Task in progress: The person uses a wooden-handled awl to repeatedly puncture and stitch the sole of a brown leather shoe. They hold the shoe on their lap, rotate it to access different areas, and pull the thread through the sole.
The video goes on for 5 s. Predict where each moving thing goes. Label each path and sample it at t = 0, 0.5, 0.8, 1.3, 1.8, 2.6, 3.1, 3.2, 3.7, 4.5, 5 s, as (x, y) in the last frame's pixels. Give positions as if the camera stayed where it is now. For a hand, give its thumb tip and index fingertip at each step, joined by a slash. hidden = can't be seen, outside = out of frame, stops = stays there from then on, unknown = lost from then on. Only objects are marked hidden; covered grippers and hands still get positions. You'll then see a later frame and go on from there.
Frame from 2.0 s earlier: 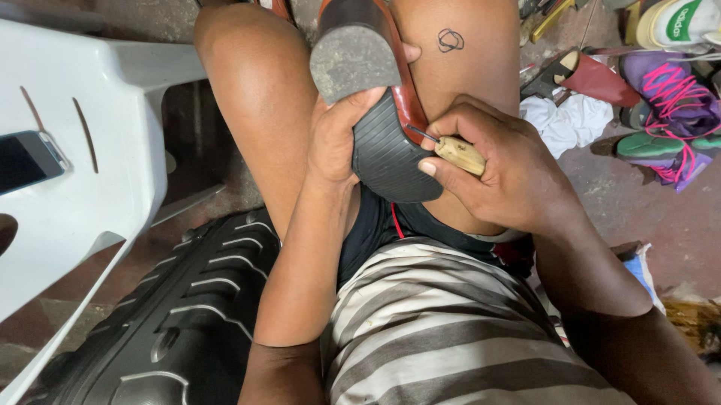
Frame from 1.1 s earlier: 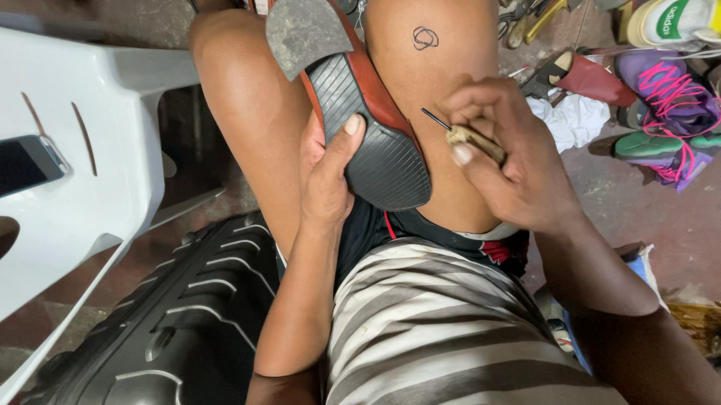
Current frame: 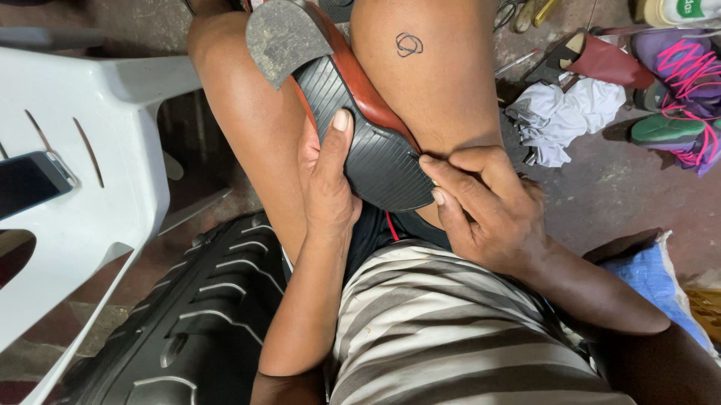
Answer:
brown leather loafer with black sole: (347, 106) (344, 104) (343, 102) (343, 100) (344, 102) (345, 123) (341, 114) stops
left hand: (338, 118)/(344, 87) (330, 114)/(338, 80) (333, 113)/(337, 79) (337, 113)/(336, 82) (338, 113)/(335, 81) (387, 175)/(356, 121) (389, 169)/(360, 126) (391, 168)/(366, 127) (388, 169)/(372, 132) stops
right hand: (438, 190)/(428, 161) (435, 185)/(421, 158) (435, 180)/(419, 153) (431, 172)/(417, 146) (431, 172)/(412, 144) (442, 189)/(416, 163) (423, 175)/(407, 153) (426, 176)/(406, 152) (427, 172)/(405, 150) (431, 178)/(410, 155) (427, 174)/(399, 146)

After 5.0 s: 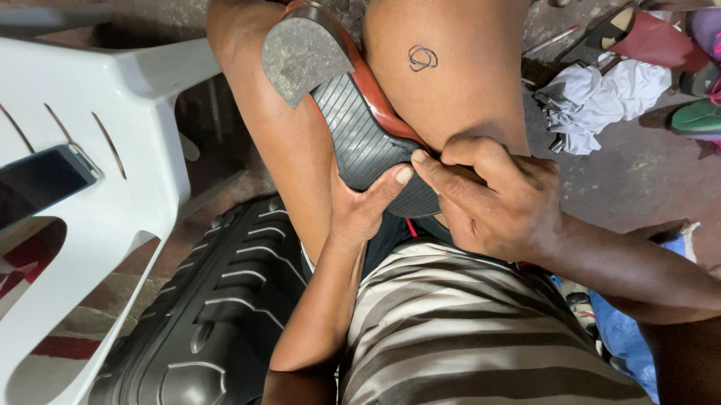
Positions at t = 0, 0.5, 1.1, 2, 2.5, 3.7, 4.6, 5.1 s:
brown leather loafer with black sole: (355, 113) (355, 112) (362, 117) (360, 113) (364, 118) (360, 128) (365, 130) (359, 123)
wooden-handled awl: hidden hidden (479, 186) (478, 183) (477, 182) hidden (498, 173) (478, 197)
left hand: (407, 172)/(391, 132) (406, 168)/(386, 125) (371, 163)/(367, 119) (402, 167)/(385, 127) (361, 161)/(369, 118) (377, 168)/(363, 123) (358, 172)/(348, 118) (345, 157)/(355, 116)
right hand: (446, 182)/(418, 155) (437, 177)/(412, 157) (448, 183)/(421, 168) (433, 178)/(406, 154) (445, 181)/(414, 164) (425, 192)/(403, 172) (506, 161)/(493, 127) (480, 190)/(460, 170)

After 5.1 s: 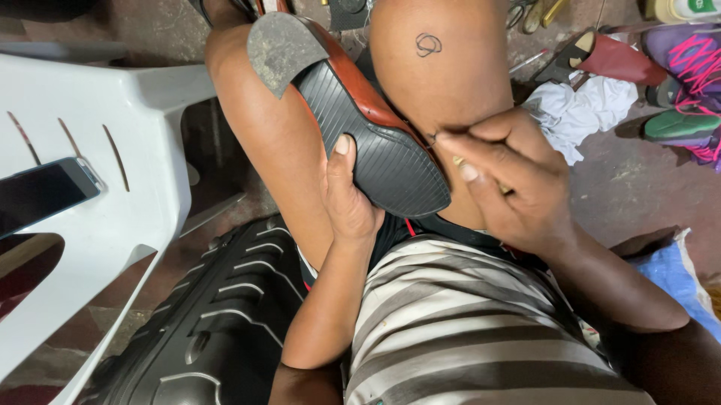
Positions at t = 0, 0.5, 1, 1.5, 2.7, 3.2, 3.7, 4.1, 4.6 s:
brown leather loafer with black sole: (351, 115) (345, 111) (349, 111) (348, 107) (343, 101) (343, 97) (345, 95) (338, 86) (353, 103)
wooden-handled awl: (462, 163) (476, 169) (490, 174) hidden hidden hidden hidden hidden (505, 178)
left hand: (340, 144)/(348, 110) (333, 141)/(353, 117) (338, 137)/(363, 116) (339, 136)/(352, 107) (346, 121)/(352, 96) (354, 123)/(357, 95) (364, 123)/(316, 53) (361, 116)/(359, 66) (340, 114)/(367, 95)
right hand: (463, 158)/(443, 138) (466, 185)/(438, 159) (471, 171)/(469, 130) (453, 178)/(440, 154) (460, 171)/(454, 144) (443, 159)/(435, 130) (439, 152)/(419, 125) (405, 144)/(384, 119) (483, 169)/(480, 136)

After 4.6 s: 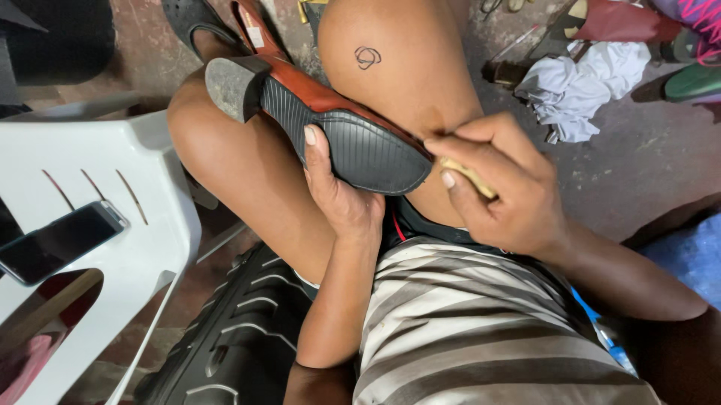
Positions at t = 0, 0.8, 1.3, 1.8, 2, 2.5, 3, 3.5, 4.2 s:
brown leather loafer with black sole: (319, 121) (313, 121) (311, 121) (307, 115) (309, 114) (311, 124) (296, 129) (306, 123) (310, 126)
wooden-handled awl: (465, 175) (479, 165) (487, 159) (482, 144) (480, 139) (474, 123) (460, 128) (466, 106) (466, 100)
left hand: (306, 134)/(333, 111) (320, 137)/(326, 109) (290, 136)/(324, 103) (288, 130)/(320, 104) (292, 125)/(320, 103) (288, 138)/(320, 108) (274, 168)/(308, 126) (300, 169)/(307, 145) (325, 181)/(321, 141)
right hand: (445, 168)/(431, 138) (425, 168)/(402, 144) (465, 153)/(454, 121) (442, 169)/(426, 145) (440, 162)/(423, 143) (447, 125)/(440, 82) (429, 148)/(447, 106) (447, 124)/(455, 84) (454, 118)/(453, 80)

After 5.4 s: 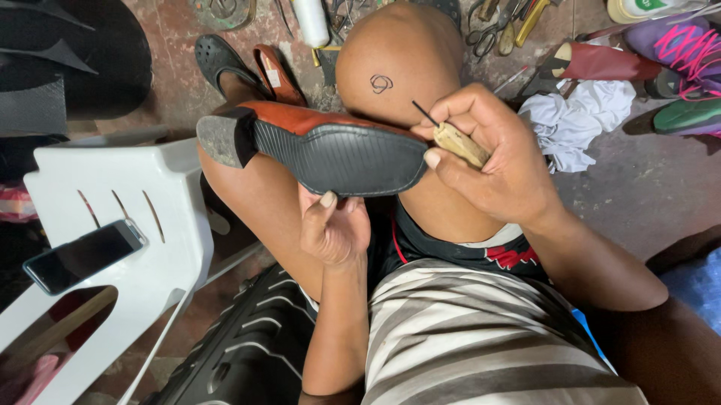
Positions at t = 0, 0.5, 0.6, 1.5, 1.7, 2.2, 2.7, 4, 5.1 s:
brown leather loafer with black sole: (315, 146) (319, 152) (324, 149) (322, 148) (319, 154) (295, 157) (290, 150) (336, 177) (364, 142)
wooden-handled awl: (456, 141) (451, 160) (452, 160) (479, 165) (449, 155) (383, 223) (352, 221) (439, 163) (421, 136)
left hand: (326, 200)/(321, 160) (314, 193)/(321, 156) (327, 176)/(327, 150) (382, 181)/(342, 148) (384, 191)/(342, 150) (308, 201)/(315, 174) (321, 187)/(334, 174) (303, 176)/(296, 145) (365, 206)/(362, 201)
right hand: (433, 155)/(434, 120) (423, 182)/(428, 141) (424, 175)/(430, 135) (459, 165)/(464, 132) (423, 162)/(430, 133) (372, 221)/(354, 196) (339, 212)/(319, 192) (414, 173)/(416, 144) (421, 81)/(378, 89)

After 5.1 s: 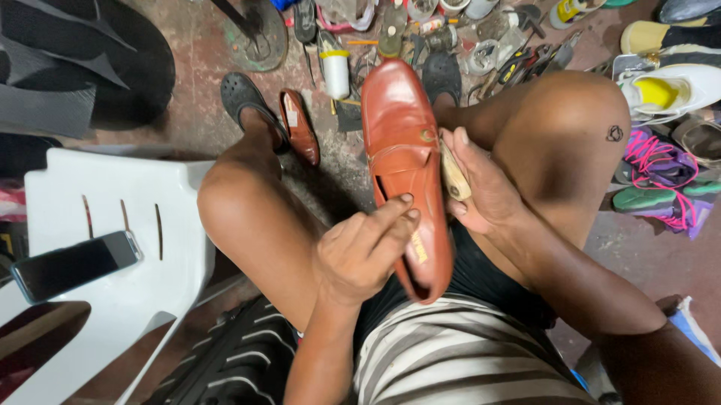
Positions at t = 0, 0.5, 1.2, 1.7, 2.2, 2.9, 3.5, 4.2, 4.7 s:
brown leather loafer with black sole: (406, 171) (398, 157) (390, 158) (363, 159) (367, 175) (380, 161) (387, 150) (369, 145) (350, 148)
wooden-handled awl: (453, 173) (445, 178) (442, 176) hidden hidden hidden hidden (428, 165) (437, 168)
left hand: (401, 228)/(402, 222) (405, 209)/(408, 211) (399, 208)/(397, 214) (396, 200)/(396, 208) (399, 230)/(402, 194) (399, 215)/(408, 187) (395, 212)/(409, 180) (386, 194)/(385, 188) (380, 189)/(378, 179)
right hand: (462, 127)/(417, 130) (431, 146)/(402, 123) (435, 143)/(404, 130) (426, 169)/(402, 172) (428, 182)/(404, 182) (440, 177)/(418, 176) (433, 188)/(422, 163) (416, 175)/(415, 163) (419, 183)/(428, 150)

